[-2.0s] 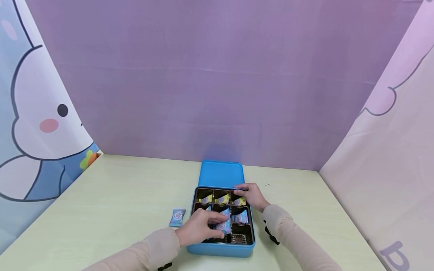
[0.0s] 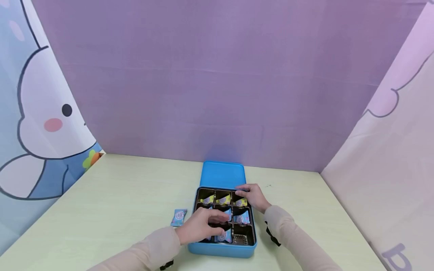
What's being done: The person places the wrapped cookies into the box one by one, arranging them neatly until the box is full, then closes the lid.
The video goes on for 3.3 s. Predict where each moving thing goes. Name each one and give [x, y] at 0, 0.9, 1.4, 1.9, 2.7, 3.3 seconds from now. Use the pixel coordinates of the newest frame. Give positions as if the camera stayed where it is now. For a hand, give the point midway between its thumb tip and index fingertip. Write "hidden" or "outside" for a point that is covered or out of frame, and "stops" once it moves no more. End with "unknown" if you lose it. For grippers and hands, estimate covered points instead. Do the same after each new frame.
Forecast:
left hand: [226, 224] [195, 207] [179, 206] [180, 213] [179, 217] [184, 215]

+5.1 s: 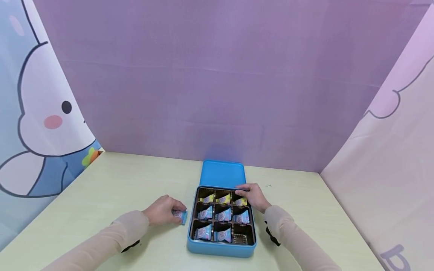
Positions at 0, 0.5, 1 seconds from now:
blue wrapped cookie: [179, 215] [179, 209] [182, 199]
left hand: [183, 217] [183, 209] [186, 199]

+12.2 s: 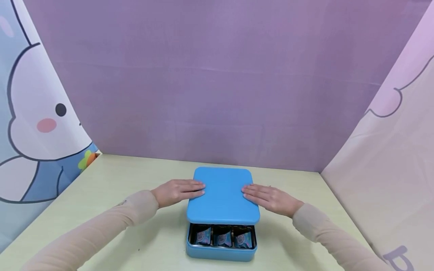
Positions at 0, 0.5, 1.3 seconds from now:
blue box lid: [223, 194] [223, 199] [222, 211]
left hand: [197, 195] [196, 199] [194, 211]
right hand: [249, 197] [250, 203] [247, 214]

